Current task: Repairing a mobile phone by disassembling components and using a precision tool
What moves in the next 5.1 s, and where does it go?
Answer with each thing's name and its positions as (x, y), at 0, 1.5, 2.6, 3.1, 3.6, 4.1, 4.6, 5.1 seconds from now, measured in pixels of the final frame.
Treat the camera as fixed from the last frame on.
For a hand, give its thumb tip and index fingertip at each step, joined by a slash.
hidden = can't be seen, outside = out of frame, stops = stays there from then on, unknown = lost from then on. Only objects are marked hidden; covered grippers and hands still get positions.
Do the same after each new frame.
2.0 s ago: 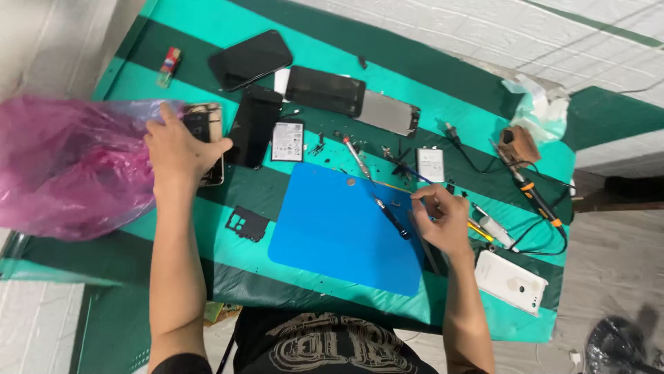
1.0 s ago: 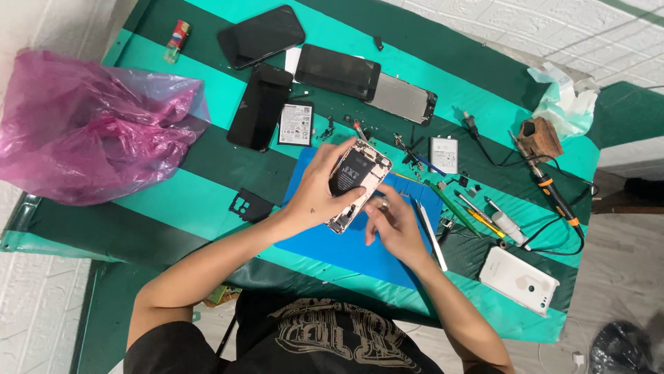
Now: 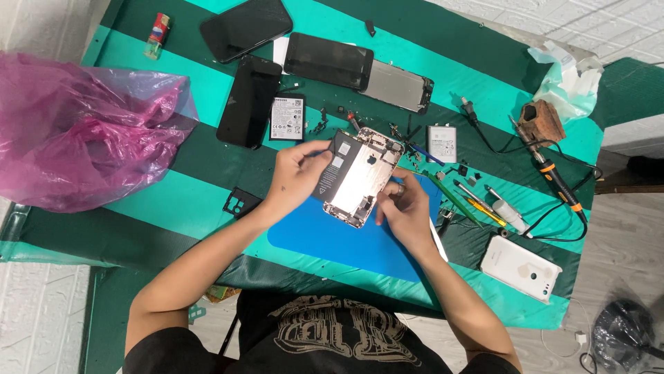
gold phone rear housing: (363, 178) (410, 165) (400, 167) (409, 183) (412, 189) (397, 168) (395, 169) (386, 179)
left hand: (332, 156)/(340, 147) (352, 186)/(350, 135) (355, 191)/(353, 142) (353, 182)/(364, 179) (348, 187)/(368, 189) (352, 178)/(350, 158) (340, 163)/(340, 165) (343, 164)/(327, 179)
right hand: (381, 196)/(385, 174) (403, 191)/(420, 158) (393, 190)/(390, 171) (388, 187)/(393, 182) (393, 186)/(396, 179) (396, 189)/(402, 177) (393, 198)/(400, 174) (379, 207)/(392, 182)

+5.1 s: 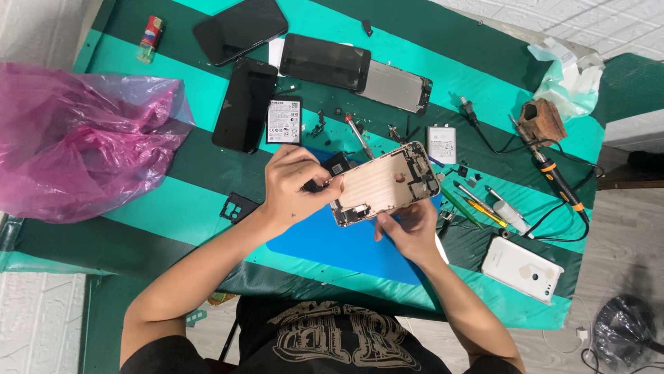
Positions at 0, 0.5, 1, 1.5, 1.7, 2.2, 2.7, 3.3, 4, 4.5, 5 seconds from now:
gold phone rear housing: (384, 184) (388, 185) (387, 190) (378, 187) (373, 189) (373, 195) (363, 192) (357, 199) (355, 206) (359, 199) (353, 197)
left hand: (340, 170)/(324, 185) (341, 175)/(326, 189) (339, 181)/(325, 192) (337, 172)/(326, 187) (340, 173)/(327, 188) (338, 188)/(331, 196) (343, 172)/(338, 179) (344, 176)/(339, 180) (345, 183)/(346, 187) (348, 194)/(344, 198) (341, 175)/(345, 173)
right hand: (378, 212)/(391, 187) (384, 216)/(393, 191) (379, 221)/(387, 202) (376, 215)/(385, 185) (374, 216)/(382, 183) (362, 212)/(354, 202) (365, 220)/(361, 210) (361, 226)/(359, 219) (361, 227)/(355, 226) (357, 214)/(358, 211) (365, 220)/(364, 217)

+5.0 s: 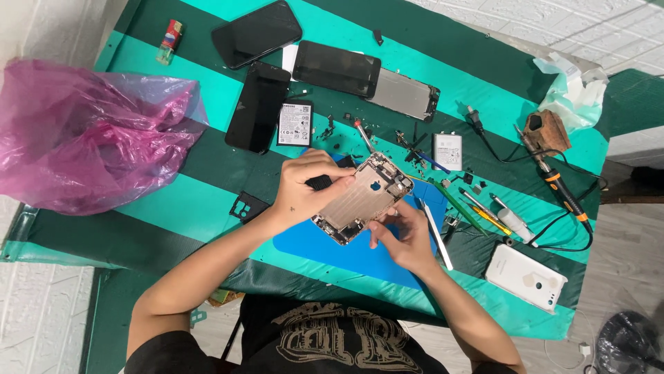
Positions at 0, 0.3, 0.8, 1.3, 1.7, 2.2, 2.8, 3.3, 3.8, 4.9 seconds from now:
gold phone rear housing: (362, 198) (363, 200) (365, 203) (365, 204) (367, 206) (369, 208) (369, 214) (363, 219) (364, 218) (322, 153)
left hand: (352, 175)/(355, 174) (353, 177)/(356, 176) (353, 182)/(353, 184) (353, 182)/(356, 182) (354, 180)/(359, 179) (349, 181)/(362, 181) (357, 189)/(366, 183) (355, 187)/(358, 184) (351, 186)/(356, 184) (311, 129)/(319, 131)
right hand: (372, 222)/(372, 218) (374, 221)/(370, 215) (376, 222)/(369, 205) (374, 225)/(370, 203) (372, 236)/(375, 222) (373, 236)/(382, 204) (367, 243)/(376, 205) (368, 246)/(372, 205) (373, 241)/(372, 202) (399, 184)/(407, 189)

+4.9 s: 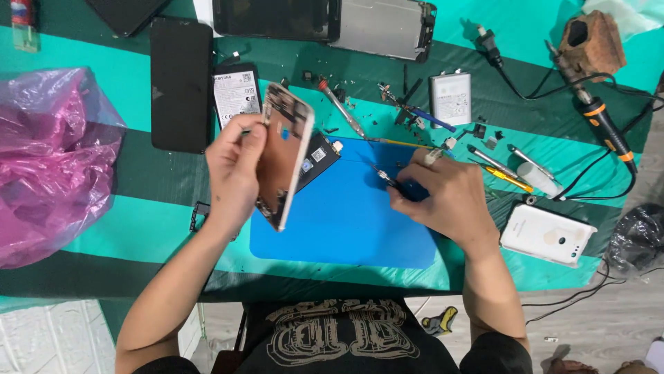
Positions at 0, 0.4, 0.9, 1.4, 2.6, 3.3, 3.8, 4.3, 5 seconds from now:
gold phone rear housing: (280, 156) (215, 140) (201, 144) (193, 130) (205, 135) (209, 132) (310, 178) (336, 193) (337, 193)
black precision screwdriver: (400, 187) (395, 187) (352, 114) (289, 88) (285, 101) (318, 99) (406, 162) (420, 181) (424, 184)
left hand: (257, 126)/(271, 124) (218, 115)/(241, 103) (191, 113)/(212, 105) (158, 118)/(175, 111) (169, 118)/(182, 114) (167, 130)/(167, 111) (348, 214)/(336, 193) (365, 219)/(356, 213) (361, 215)/(356, 215)
right hand: (389, 179)/(401, 184) (381, 191)/(379, 178) (348, 106)/(352, 72) (285, 81)/(294, 37) (291, 92)/(284, 56) (320, 74)/(327, 26) (419, 151)/(447, 132) (432, 174)/(464, 160) (437, 177)/(470, 162)

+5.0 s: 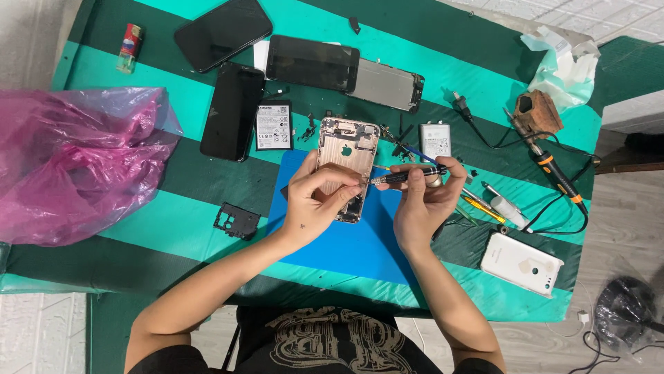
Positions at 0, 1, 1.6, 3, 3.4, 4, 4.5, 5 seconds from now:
gold phone rear housing: (344, 169) (346, 173) (349, 174) (351, 186) (343, 178) (344, 178) (345, 178) (353, 178)
black precision screwdriver: (407, 176) (410, 180) (400, 191) (407, 198) (401, 177) (401, 174) (401, 175) (417, 170)
left hand: (361, 187)/(357, 187) (361, 190)/(357, 188) (362, 187)/(362, 189) (362, 195)/(361, 196) (359, 188)/(357, 186) (358, 184)/(360, 182) (356, 185)/(358, 185) (351, 190)/(339, 152)
right hand: (416, 169)/(438, 159) (416, 174)/(440, 168) (395, 189)/(431, 175) (420, 201)/(450, 187) (394, 179)/(437, 151) (398, 175)/(438, 147) (394, 175)/(434, 147) (414, 173)/(457, 148)

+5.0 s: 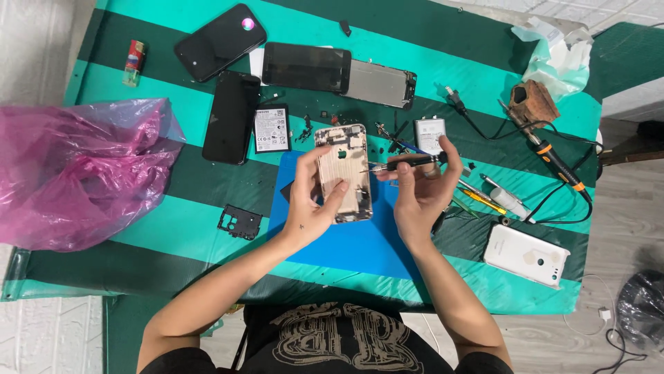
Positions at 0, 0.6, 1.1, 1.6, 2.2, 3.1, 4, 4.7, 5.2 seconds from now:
gold phone rear housing: (344, 172) (354, 179) (356, 184) (357, 185) (356, 185) (349, 183) stops
black precision screwdriver: (407, 162) (387, 175) (377, 183) (377, 183) (378, 185) (373, 174) stops
left hand: (344, 184)/(330, 148) (354, 193)/(321, 133) (354, 196)/(321, 139) (352, 198)/(320, 142) (352, 199)/(321, 142) (344, 196)/(315, 137) (343, 198)/(314, 142) stops
right hand: (404, 165)/(444, 138) (375, 176)/(408, 160) (370, 185)/(400, 173) (370, 185)/(398, 174) (369, 187)/(398, 172) (380, 174)/(398, 149) (388, 171)/(403, 151) stops

